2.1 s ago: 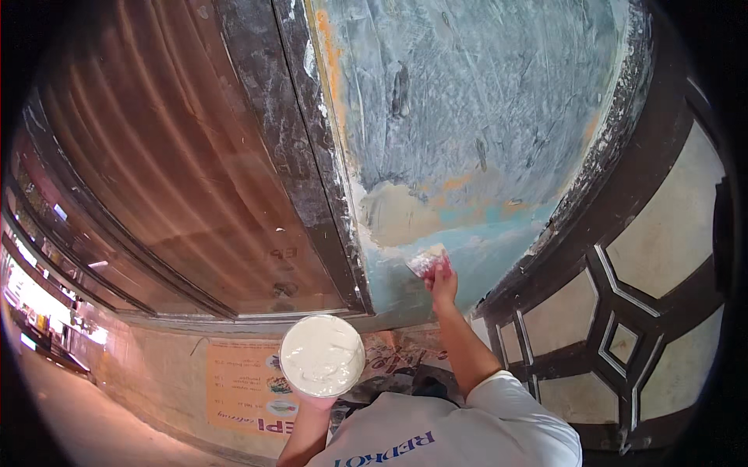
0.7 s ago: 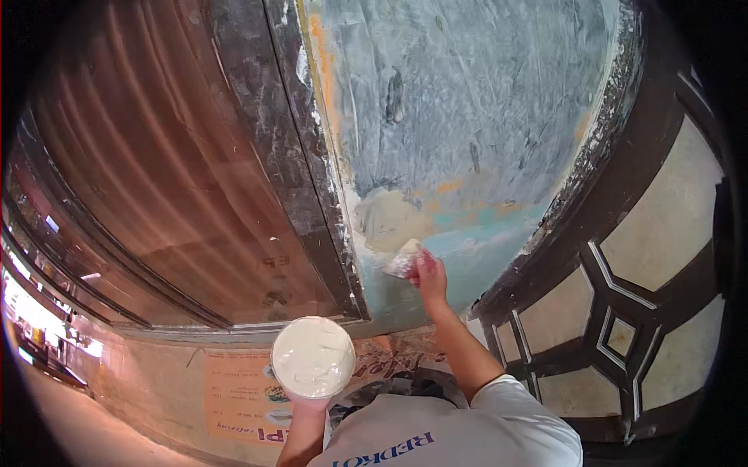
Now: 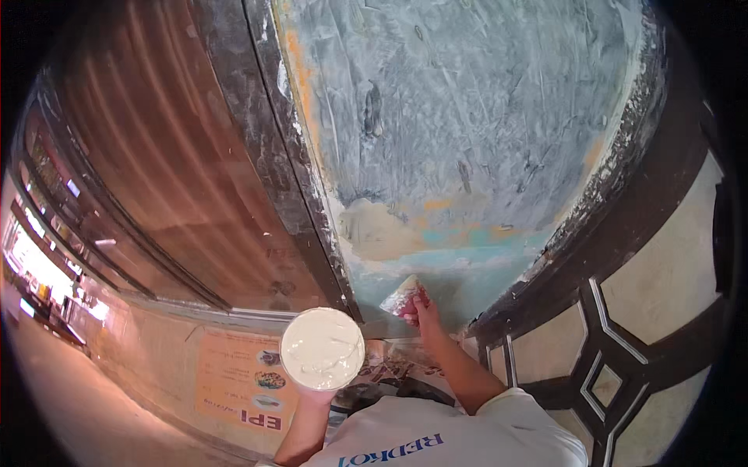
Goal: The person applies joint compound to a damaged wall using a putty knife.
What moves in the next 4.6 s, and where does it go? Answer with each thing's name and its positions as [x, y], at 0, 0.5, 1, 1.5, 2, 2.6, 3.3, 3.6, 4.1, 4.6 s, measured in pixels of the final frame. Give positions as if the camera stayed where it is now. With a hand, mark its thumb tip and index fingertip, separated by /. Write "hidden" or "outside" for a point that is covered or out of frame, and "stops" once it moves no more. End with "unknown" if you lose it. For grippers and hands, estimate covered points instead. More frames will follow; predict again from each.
round tub of joint compound: [323, 349] [359, 330] [347, 323] [303, 328] [262, 330] [257, 330] [291, 330] [305, 327] [328, 328] [313, 334]
red putty knife: [404, 299] [423, 289] [412, 277] [325, 295] [268, 303] [261, 316] [296, 281] [316, 282] [326, 284] [309, 297]
left hand: [286, 346]/[313, 322] [322, 328]/[353, 303] [308, 324]/[337, 294] [265, 327]/[289, 296] [231, 323]/[249, 292] [228, 318]/[243, 286] [254, 327]/[276, 300] [266, 326]/[290, 296] [284, 321]/[311, 287] [277, 320]/[296, 287]
right hand: [417, 294]/[415, 296] [436, 280]/[437, 280] [404, 258]/[410, 233] [312, 279]/[313, 245] [253, 292]/[249, 265] [249, 300]/[246, 273] [276, 270]/[281, 239] [295, 270]/[300, 238] [304, 273]/[306, 243] [291, 292]/[289, 256]

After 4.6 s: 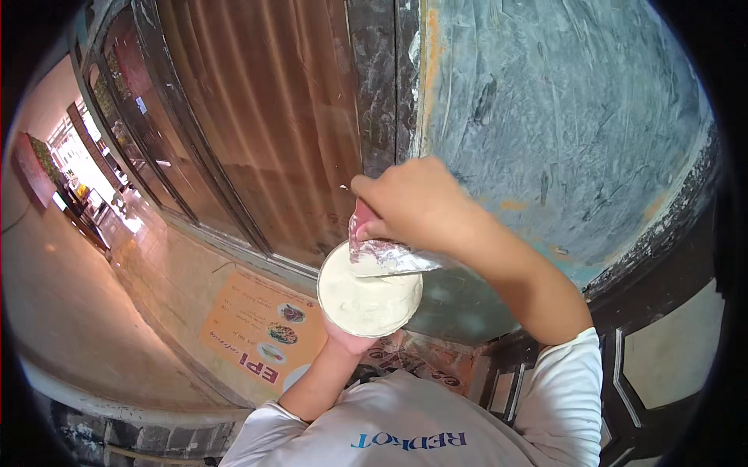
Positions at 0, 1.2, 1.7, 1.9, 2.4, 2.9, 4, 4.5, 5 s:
round tub of joint compound: [369, 287] [354, 294] [353, 296] [363, 299] [379, 318] [366, 324] [316, 304] [304, 299] [300, 300]
red putty knife: [383, 248] [375, 252] [400, 267] [434, 267] [479, 295] [476, 276] [470, 167] [454, 185] [461, 187]
left hand: [339, 263]/[369, 237] [324, 268]/[359, 246] [317, 283]/[353, 262] [327, 285]/[364, 266] [346, 303]/[381, 289] [334, 312]/[367, 297] [287, 292]/[315, 277] [274, 290]/[302, 274] [270, 293]/[299, 277]
right hand: [368, 238]/[377, 204] [357, 244]/[366, 215] [419, 265]/[427, 247] [451, 280]/[453, 264] [476, 296]/[482, 289] [487, 275]/[485, 274] [480, 171]/[501, 168] [464, 187]/[483, 183] [473, 188]/[495, 188]

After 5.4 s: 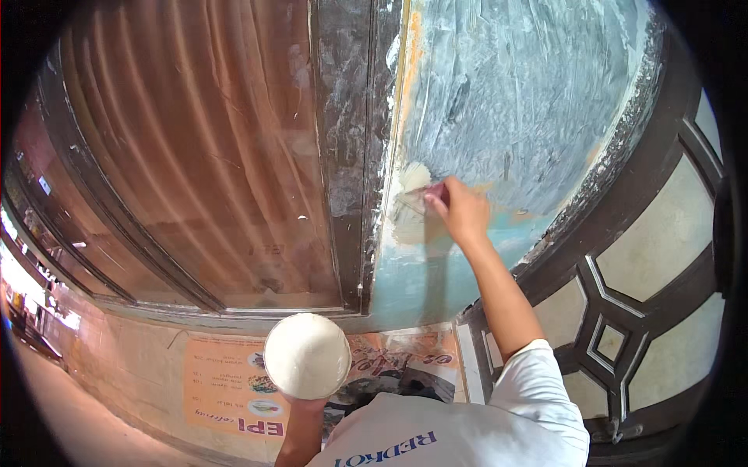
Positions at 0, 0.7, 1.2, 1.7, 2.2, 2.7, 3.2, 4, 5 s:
round tub of joint compound: [306, 356] [312, 354] [315, 352] [322, 353] [328, 355] [347, 351] [375, 349] hidden [438, 322]
red putty knife: [425, 196] [416, 196] [447, 198] [432, 252] [448, 252] [455, 254] [440, 263] [467, 248] [486, 247]
left hand: [270, 368]/[294, 333] [274, 363]/[300, 329] [277, 357]/[303, 327] [297, 357]/[307, 329] [293, 354]/[318, 329] [310, 353]/[336, 323] [342, 353]/[362, 320] unknown
right hand: [433, 192]/[451, 187] [433, 184]/[451, 178] [455, 198]/[470, 195] [441, 246]/[447, 247] [461, 247]/[461, 247] [461, 250]/[456, 254] [450, 256]/[445, 258] [472, 247]/[467, 247] [495, 246]/[487, 248]

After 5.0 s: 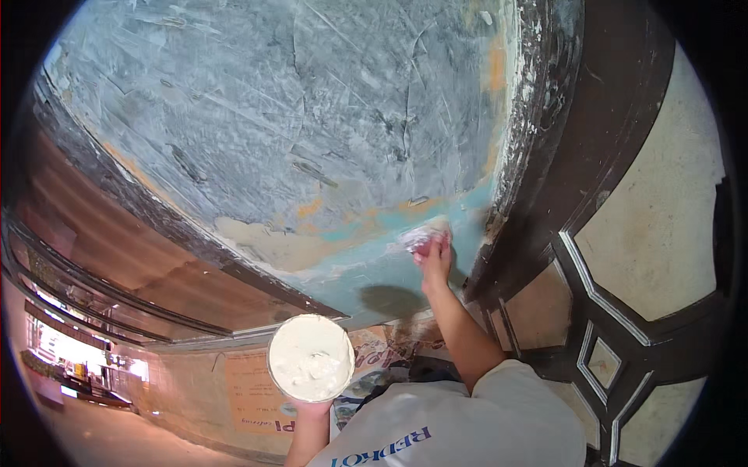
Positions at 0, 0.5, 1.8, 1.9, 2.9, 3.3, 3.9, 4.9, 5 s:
round tub of joint compound: [311, 358] [309, 358] [263, 360] [262, 359] [277, 357] [286, 359] [299, 359] [307, 352] [297, 353]
red putty knife: [425, 238] [417, 239] [421, 231] [420, 231] [410, 245] [423, 268] [436, 265] [384, 266] [356, 276]
left hand: [277, 359]/[304, 332] [275, 356]/[301, 329] [226, 359]/[258, 335] [227, 358]/[258, 334] [246, 356]/[271, 331] [255, 362]/[278, 336] [266, 357]/[291, 333] [270, 354]/[292, 327] [261, 353]/[282, 326]
right hand: [434, 235]/[430, 238] [425, 236]/[422, 233] [409, 246]/[408, 234] [410, 245]/[408, 234] [414, 236]/[427, 235] [428, 260]/[432, 256] [443, 257]/[445, 253] [385, 261]/[393, 231] [358, 268]/[361, 229]

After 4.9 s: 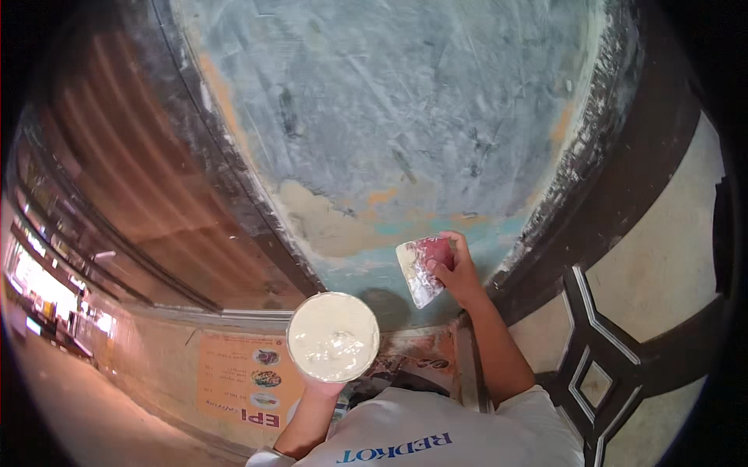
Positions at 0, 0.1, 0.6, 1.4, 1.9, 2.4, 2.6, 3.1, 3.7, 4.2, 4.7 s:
round tub of joint compound: [333, 337] [325, 336] [271, 331] [226, 334] [225, 333] [237, 334] [240, 333] [257, 331] [256, 323] [255, 319] [258, 307]
red putty knife: [425, 266] [406, 269] [294, 312] [207, 315] [203, 302] [225, 290] [237, 293] [260, 292] [242, 260] [238, 249] [245, 235]
left hand: [294, 334]/[322, 310] [286, 331]/[315, 307] [233, 329]/[260, 301] [196, 327]/[212, 301] [193, 323]/[208, 294] [203, 328]/[220, 297] [206, 329]/[223, 298] [220, 332]/[239, 299] [216, 322]/[242, 286] [214, 319]/[240, 284] [221, 306]/[239, 271]
right hand: [428, 262]/[439, 236] [412, 260]/[419, 226] [289, 297]/[282, 264] [199, 303]/[189, 274] [196, 300]/[185, 270] [215, 295]/[204, 266] [228, 295]/[216, 266] [249, 285]/[232, 257] [229, 258]/[218, 223] [226, 246]/[214, 207] [233, 227]/[227, 187]

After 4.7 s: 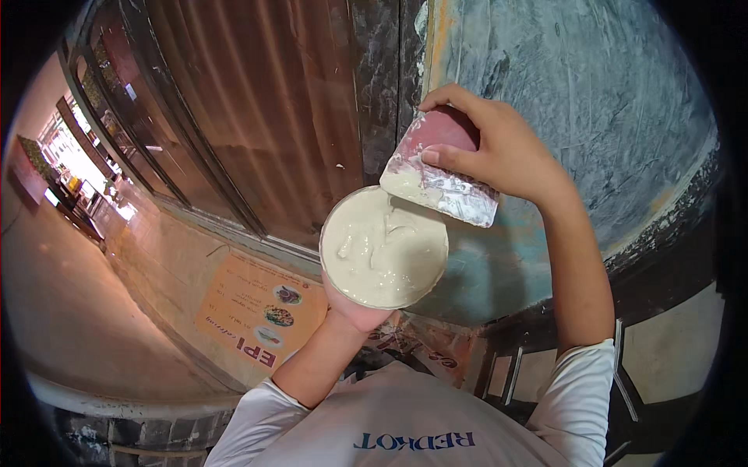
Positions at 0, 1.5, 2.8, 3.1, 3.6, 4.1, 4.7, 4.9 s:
round tub of joint compound: [383, 248] [394, 277] [333, 285] [338, 283] [339, 282] [343, 284] [349, 289] [346, 293]
red putty knife: [439, 168] [480, 248] [476, 140] [467, 146] [456, 150] [510, 187] [468, 185] [499, 183]
left hand: [336, 231]/[378, 202] [356, 255]/[399, 241] [298, 274]/[328, 254] [304, 269]/[333, 252] [302, 268]/[337, 252] [312, 270]/[341, 254] [317, 274]/[347, 258] [315, 276]/[346, 259]
right hand: [435, 155]/[434, 112] [491, 255]/[501, 238] [483, 147]/[492, 134] [474, 153]/[483, 142] [475, 152]/[486, 142] [507, 188]/[516, 186] [479, 189]/[490, 182] [504, 185]/[514, 182]

